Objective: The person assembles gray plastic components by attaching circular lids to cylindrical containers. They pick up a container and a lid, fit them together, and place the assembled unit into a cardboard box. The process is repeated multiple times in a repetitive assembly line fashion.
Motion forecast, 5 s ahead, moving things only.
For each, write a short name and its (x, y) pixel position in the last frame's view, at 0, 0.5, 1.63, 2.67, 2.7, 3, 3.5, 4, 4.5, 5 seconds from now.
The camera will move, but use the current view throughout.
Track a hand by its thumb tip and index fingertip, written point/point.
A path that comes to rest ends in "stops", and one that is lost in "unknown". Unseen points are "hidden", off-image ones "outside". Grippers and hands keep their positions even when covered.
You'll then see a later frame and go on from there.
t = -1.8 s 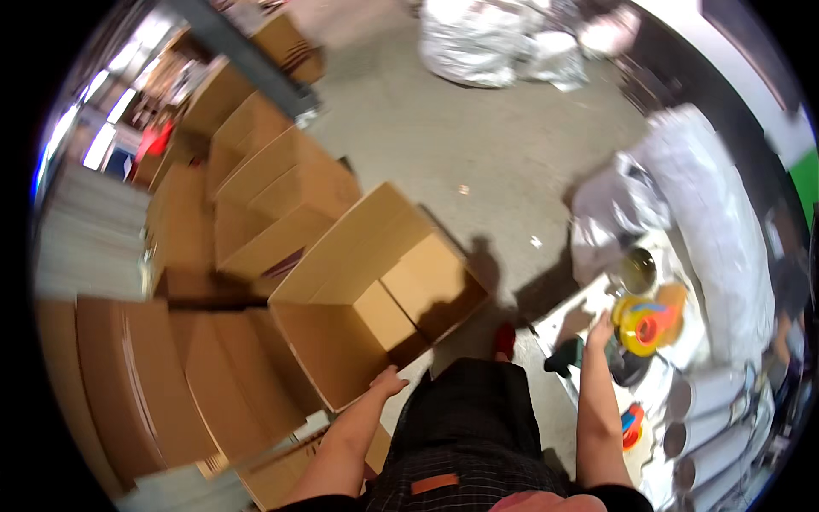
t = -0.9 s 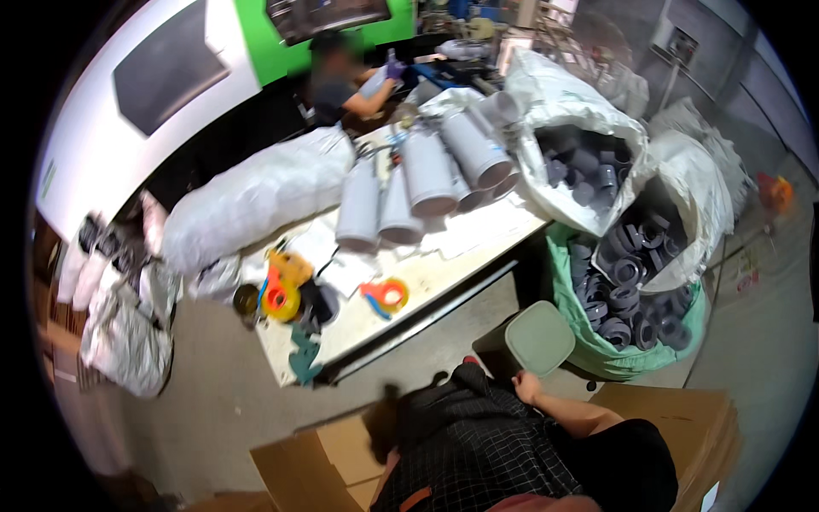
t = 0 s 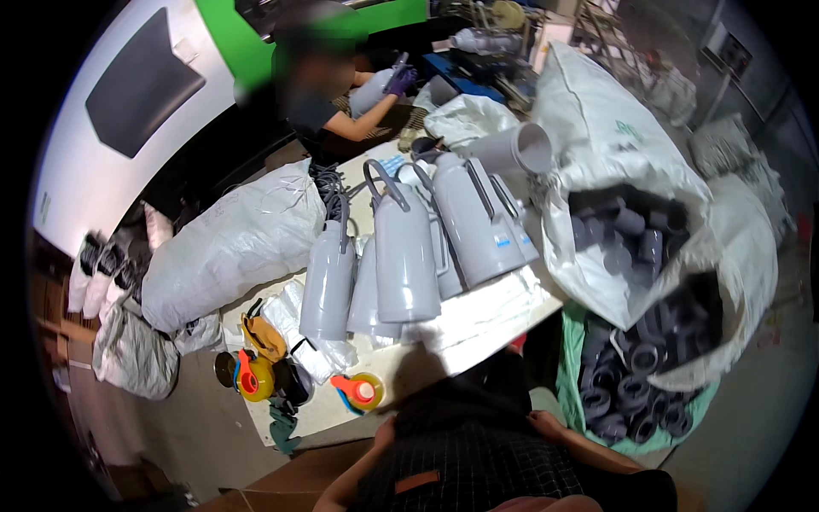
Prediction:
open cardboard box: (294, 484) (447, 507) stops
light gray flask body: (473, 220) (473, 220) (473, 220) (480, 233) (489, 233) (590, 318) (509, 429) (474, 389) (511, 429) (515, 417)
left hand: (395, 422)/(396, 417) (506, 405)/(504, 406) (465, 480)/(475, 480) (462, 482)/(455, 480) (467, 477)/(460, 473) (571, 459)/(567, 460) (498, 455)/(489, 448) (451, 459)/(444, 443) (537, 444)/(528, 452) (544, 408)/(541, 401)
right hand: (523, 418)/(527, 423) (603, 387)/(604, 384) (549, 436)/(546, 433) (547, 290)/(545, 278) (556, 288)/(553, 276) (666, 346)/(665, 338) (623, 286)/(641, 277) (619, 363)/(620, 329) (620, 385)/(624, 378) (649, 372)/(656, 358)

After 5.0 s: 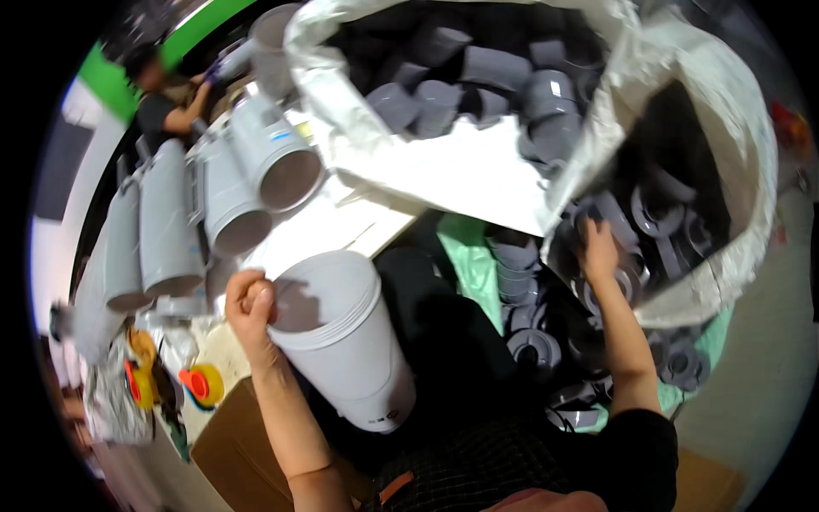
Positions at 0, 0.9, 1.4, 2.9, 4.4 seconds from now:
light gray flask body: (346, 339) (270, 402) (303, 374) (347, 322) (283, 485)
dark gray ring lid: (604, 220) (283, 316) (296, 287) (447, 286) (215, 475)
clear plastic bag: hidden hidden hidden (308, 243) (271, 483)
left hand: (264, 287)/(261, 276) (253, 383)/(238, 289) (276, 284)/(273, 293) (289, 241)/(293, 245) (401, 483)/(395, 480)
right hand: (585, 246)/(587, 221) (351, 316)/(346, 235) (313, 324)/(302, 274) (440, 192)/(427, 207) (343, 451)/(326, 447)

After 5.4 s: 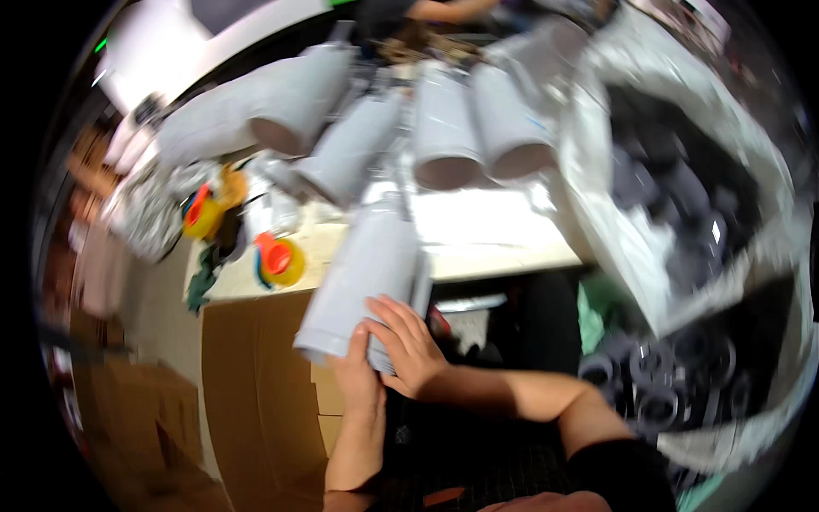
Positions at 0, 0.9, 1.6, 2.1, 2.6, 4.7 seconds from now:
light gray flask body: (365, 282) (427, 277) (463, 301) (461, 319) (373, 327) (512, 350)
dark gray cup cap: hidden hidden (654, 352) (591, 316) (537, 387) hidden
left hand: (357, 333)/(341, 315) (346, 312)/(351, 295) (384, 317)/(390, 303) (381, 326)/(390, 315) (274, 289)/(327, 275) (491, 297)/(501, 300)
right hand: (376, 367)/(367, 322) (625, 335)/(623, 328) (649, 360)/(673, 355) (625, 313)/(622, 284) (562, 376)/(561, 357) (623, 326)/(613, 332)

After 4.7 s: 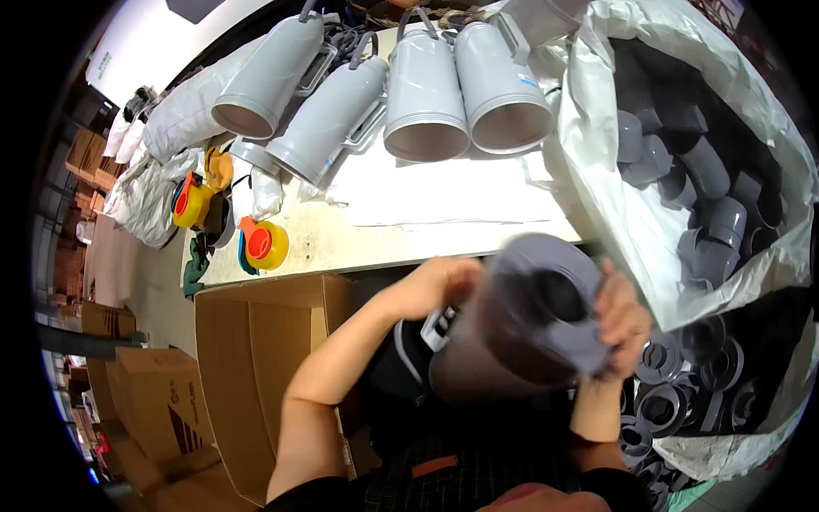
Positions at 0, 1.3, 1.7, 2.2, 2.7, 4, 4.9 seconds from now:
light gray flask body: (499, 339) (527, 335) (536, 315) (261, 392) (354, 441) hidden hidden
light gray flask body: (499, 83) (499, 83) (499, 83) (499, 83) (497, 74) (410, 306) (385, 271)
dark gray ring lid: (548, 305) (599, 292) (592, 278) (204, 338) hidden hidden hidden
clear plastic bag: hidden (517, 216) (535, 283) (256, 387) (352, 442) hidden hidden
left hand: (469, 285)/(484, 287) (493, 229)/(489, 234) (447, 379)/(441, 376) (383, 458)/(377, 455) (345, 472)/(342, 461) (356, 268)/(327, 258) (264, 319)/(275, 301)
right hand: (615, 344)/(606, 343) (589, 237)/(582, 229) (572, 338)/(574, 325) (364, 396)/(351, 374) (462, 119)/(485, 112) (567, 90)/(562, 58) (579, 266)/(592, 222)

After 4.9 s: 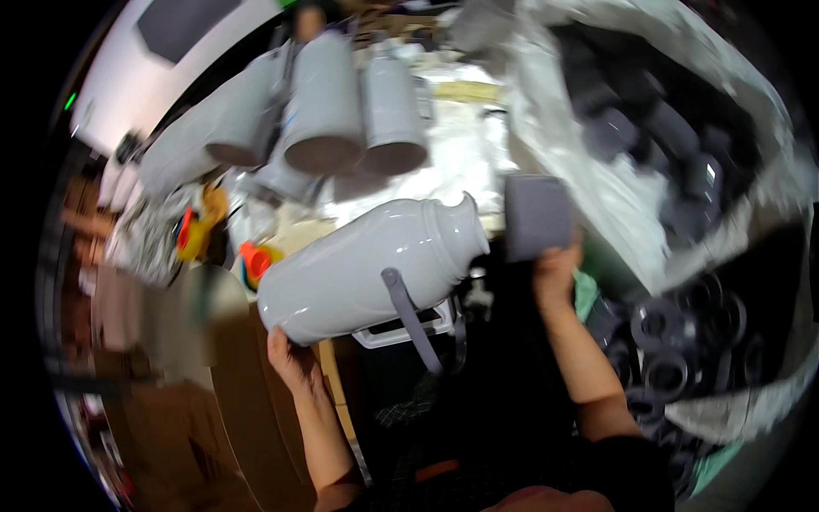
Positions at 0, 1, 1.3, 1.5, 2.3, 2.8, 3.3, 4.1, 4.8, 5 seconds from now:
light gray flask body: (371, 271) (479, 285) (460, 311) (453, 309) (460, 310) (520, 325) (507, 302) (458, 285) (339, 447) (341, 447)
light gray flask body: (322, 102) (322, 102) (322, 102) (322, 102) (322, 102) (322, 102) (322, 102) (322, 102) (278, 168) (258, 186)
dark gray cup cap: (537, 218) hidden hidden hidden hidden hidden hidden hidden (365, 405) (371, 420)
dark gray ring lid: hidden (698, 282) (461, 219) (457, 226) (468, 223) (582, 286) (562, 269) (495, 213) hidden hidden
clear plastic bag: hidden hidden hidden hidden hidden (458, 187) (467, 191) (474, 252) (346, 448) (345, 450)
left hand: (270, 327)/(278, 311) (436, 222)/(462, 185) (400, 245)/(420, 178) (396, 261)/(408, 188) (436, 217)/(440, 210) (439, 202)/(436, 206) (457, 190)/(469, 205) (413, 418)/(419, 408) (344, 406)/(359, 408) (354, 411)/(333, 413)
right hand: (537, 237)/(550, 198) (668, 295)/(695, 296) (525, 234)/(513, 167) (532, 244)/(512, 185) (455, 259)/(474, 217) (610, 271)/(607, 253) (490, 219)/(485, 218) (481, 363)/(478, 333) (353, 212)/(324, 181) (341, 195)/(302, 170)

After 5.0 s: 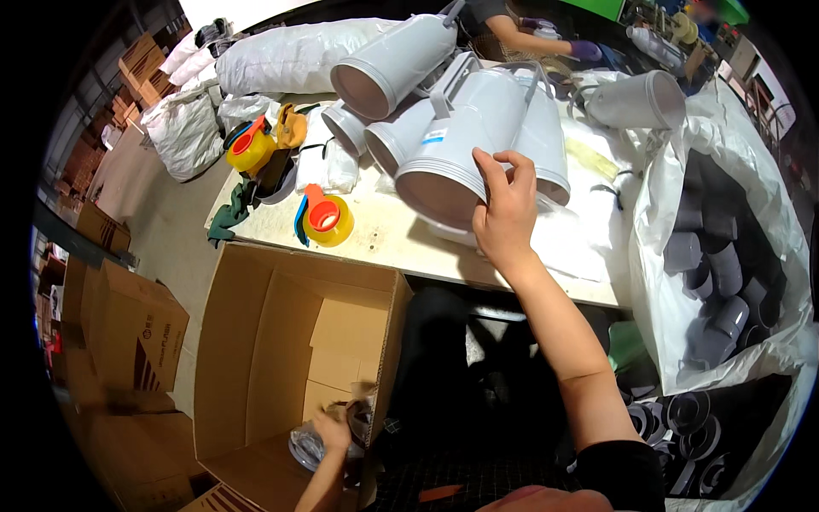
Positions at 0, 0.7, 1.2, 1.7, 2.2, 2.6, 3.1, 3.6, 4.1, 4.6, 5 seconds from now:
light gray flask body: (463, 147) (452, 251) (489, 292) (536, 329) (482, 325) (559, 340) (569, 367) (553, 355) (556, 362) (582, 398) (585, 381)
dark gray cup cap: hidden hidden (635, 419) (621, 355) (559, 426) hidden hidden hidden hidden hidden hidden
dark gray ring lid: hidden hidden hidden hidden hidden (666, 428) (611, 297) (590, 286) (605, 302) (643, 400) (638, 379)
left hand: (346, 405)/(322, 398) (336, 289)/(340, 263) (407, 296)/(407, 277) (429, 306)/(431, 288) (410, 247)/(442, 241) (604, 279)/(586, 218) (602, 314)/(573, 240) (577, 307)/(579, 269) (592, 254)/(584, 280) (497, 359)/(488, 373) (511, 333)/(491, 356)
right hand: (490, 201)/(475, 155) (522, 368)/(539, 331) (614, 420)/(628, 413) (658, 364)/(636, 342) (594, 417)/(601, 402) (667, 428)/(671, 441) (658, 342)/(638, 283) (572, 324)/(618, 289) (587, 327)/(623, 305) (691, 379)/(675, 375) (681, 346)/(665, 348)

